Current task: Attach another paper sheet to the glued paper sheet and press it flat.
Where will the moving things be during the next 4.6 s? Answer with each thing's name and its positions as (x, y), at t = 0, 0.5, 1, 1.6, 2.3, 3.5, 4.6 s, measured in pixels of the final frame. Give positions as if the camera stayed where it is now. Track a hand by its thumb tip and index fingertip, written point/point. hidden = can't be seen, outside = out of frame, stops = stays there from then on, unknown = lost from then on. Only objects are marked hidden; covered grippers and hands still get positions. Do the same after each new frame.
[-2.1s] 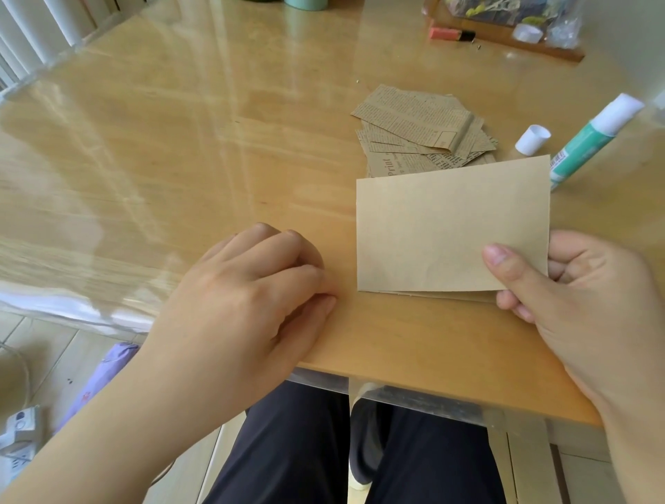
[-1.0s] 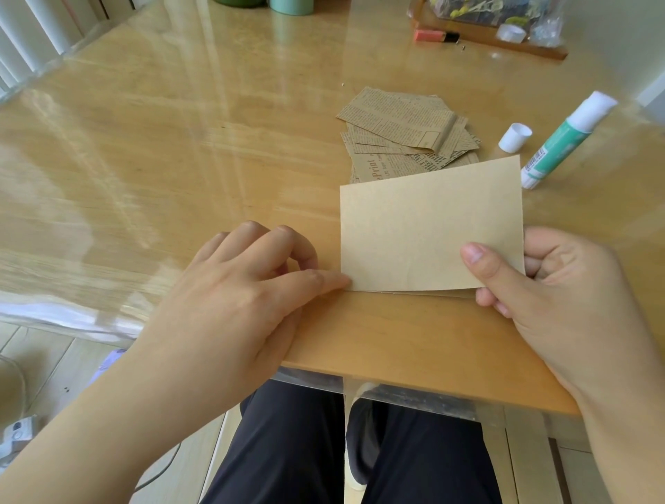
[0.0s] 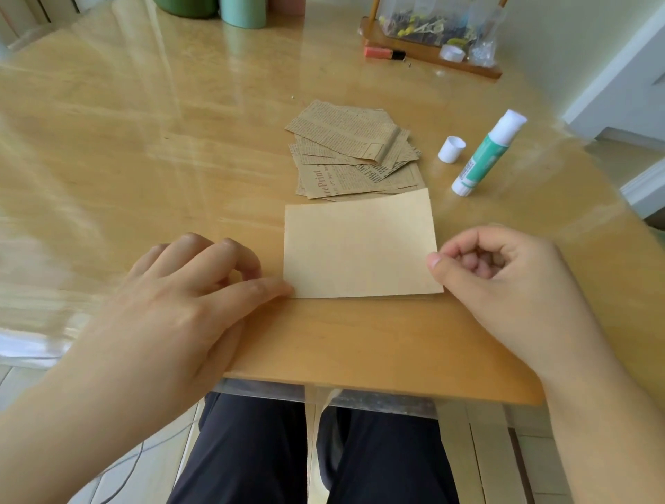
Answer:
plain brown paper sheet: (361, 248) (356, 251) (356, 251) (358, 252) (338, 239) (360, 257) (360, 257)
left hand: (257, 303)/(280, 290) (249, 312)/(277, 285) (250, 308)/(276, 287) (254, 302)/(276, 291) (243, 296)/(285, 284) (305, 238)/(311, 244) (314, 263)/(312, 260)
right hand: (425, 259)/(435, 271) (423, 265)/(428, 272) (423, 267)/(428, 275) (422, 268)/(428, 278) (307, 280)/(305, 286) (421, 265)/(419, 273) (432, 256)/(396, 235)

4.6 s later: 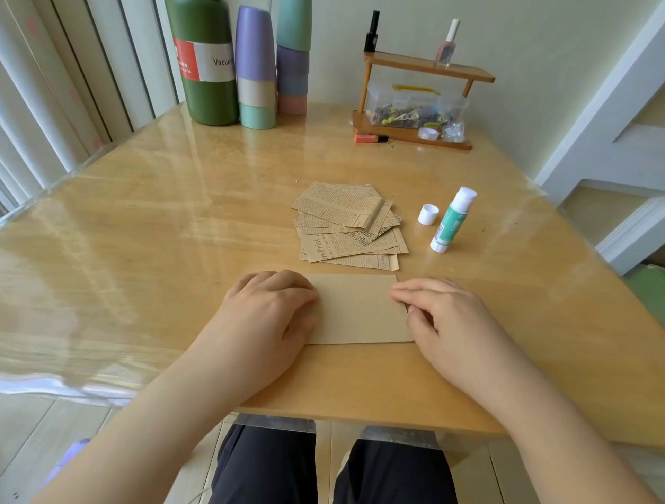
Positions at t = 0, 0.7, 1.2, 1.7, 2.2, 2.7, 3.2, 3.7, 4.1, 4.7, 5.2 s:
plain brown paper sheet: (351, 309) (353, 309) (350, 309) (347, 311) (349, 311) (348, 307) (349, 304) (346, 306) (349, 303) (344, 275) (359, 312)
left hand: (313, 315)/(313, 313) (317, 304)/(317, 276) (309, 306)/(312, 272) (301, 330)/(313, 282) (306, 359)/(316, 322) (308, 323)/(320, 267) (305, 304)/(318, 253) (297, 308)/(311, 258) (329, 320)/(319, 247) (304, 267)/(306, 206) (328, 312)/(342, 284)
right hand: (411, 305)/(381, 289) (398, 289)/(373, 255) (389, 300)/(375, 259) (407, 344)/(377, 284) (412, 368)/(375, 303) (401, 319)/(378, 274) (392, 301)/(371, 261) (401, 304)/(379, 264) (397, 282)/(394, 254) (387, 272)/(384, 240) (430, 302)/(389, 275)

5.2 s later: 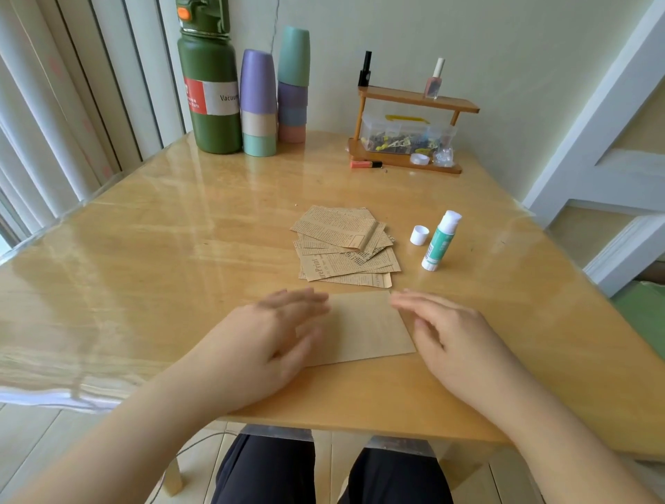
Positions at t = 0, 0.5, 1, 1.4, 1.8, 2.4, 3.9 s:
left hand: (324, 326)/(338, 301) (340, 341)/(325, 281) (341, 340)/(341, 279) (336, 319)/(345, 266) (350, 321)/(344, 277) (355, 337)/(352, 280) (352, 339)/(350, 278)
right hand: (420, 317)/(381, 293) (374, 326)/(365, 283) (351, 334)/(342, 287) (371, 316)/(367, 266) (357, 323)/(352, 280) (351, 330)/(347, 284) (349, 334)/(346, 287)

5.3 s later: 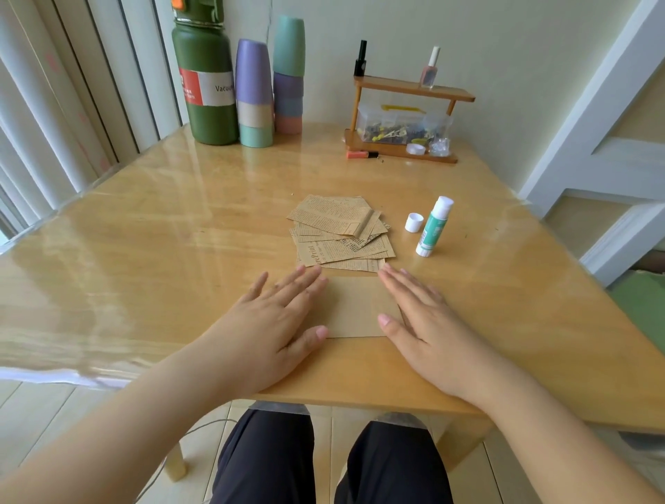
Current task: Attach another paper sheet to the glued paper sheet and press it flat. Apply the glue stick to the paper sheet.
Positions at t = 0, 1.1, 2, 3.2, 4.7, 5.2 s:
plain brown paper sheet: (349, 307) (280, 226) (234, 223) stops
brown newsprint paper sheet: (331, 215) hidden (323, 227) (367, 299) (359, 309) (359, 309)
green and white glue stick: (434, 227) (434, 227) (434, 227) (452, 241) (408, 258) (406, 263)
left hand: (324, 327)/(330, 268) (237, 222)/(235, 227) (298, 237)/(305, 204) (373, 313)/(380, 291) (377, 332)/(375, 308) (376, 332)/(377, 306)
right hand: (376, 313)/(374, 264) (327, 233)/(332, 233) (353, 237)/(347, 237) (442, 245)/(440, 229) (389, 256)/(413, 266) (387, 260)/(418, 266)

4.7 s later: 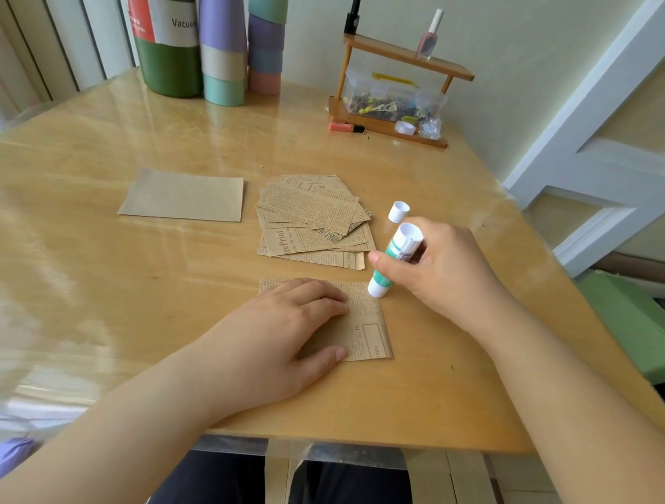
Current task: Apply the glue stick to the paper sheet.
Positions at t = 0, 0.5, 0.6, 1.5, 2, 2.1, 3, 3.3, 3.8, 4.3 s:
green and white glue stick: (393, 260) (391, 265) (390, 263) (386, 268) (378, 261) (382, 270) (368, 255) (376, 277) (367, 264) (359, 260)
left hand: (349, 349)/(349, 313) (348, 349)/(352, 311) (349, 350)/(351, 312) (337, 338)/(334, 314) (337, 335)/(336, 313) (336, 335)/(335, 313) (338, 336)/(336, 311) (337, 336)/(336, 312) (336, 337)/(329, 317) (336, 337)/(325, 317)
right hand: (371, 254)/(398, 268) (367, 259)/(404, 269) (366, 258)/(393, 269) (362, 261)/(387, 278) (357, 255)/(382, 270) (359, 262)/(386, 277) (346, 246)/(372, 263) (350, 270)/(378, 280) (344, 257)/(375, 272) (334, 252)/(360, 269)

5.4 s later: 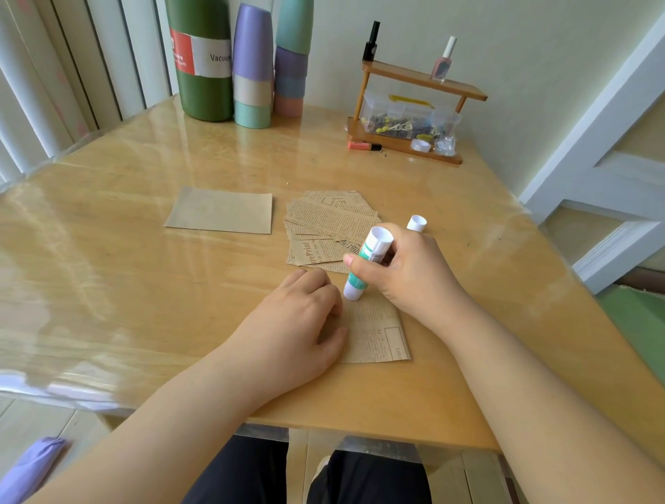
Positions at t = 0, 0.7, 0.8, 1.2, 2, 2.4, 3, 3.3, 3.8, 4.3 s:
green and white glue stick: (367, 263) (381, 291) (379, 290) (357, 262) (364, 292) (347, 268) (343, 274) (345, 288) (325, 261) (328, 277)
left hand: (343, 327)/(332, 323) (316, 338)/(311, 307) (313, 340)/(310, 305) (311, 338)/(308, 307) (310, 338)/(307, 307) (310, 338)/(307, 306) (310, 338)/(306, 304) (309, 340)/(305, 305) (302, 338)/(299, 317) (300, 335)/(293, 318)
right hand: (346, 257)/(367, 273) (356, 288)/(384, 296) (355, 285)/(382, 298) (335, 254)/(358, 268) (340, 289)/(367, 297) (324, 262)/(348, 276) (320, 269)/(345, 281) (319, 285)/(349, 293) (302, 256)/(325, 267) (303, 273)/(332, 285)

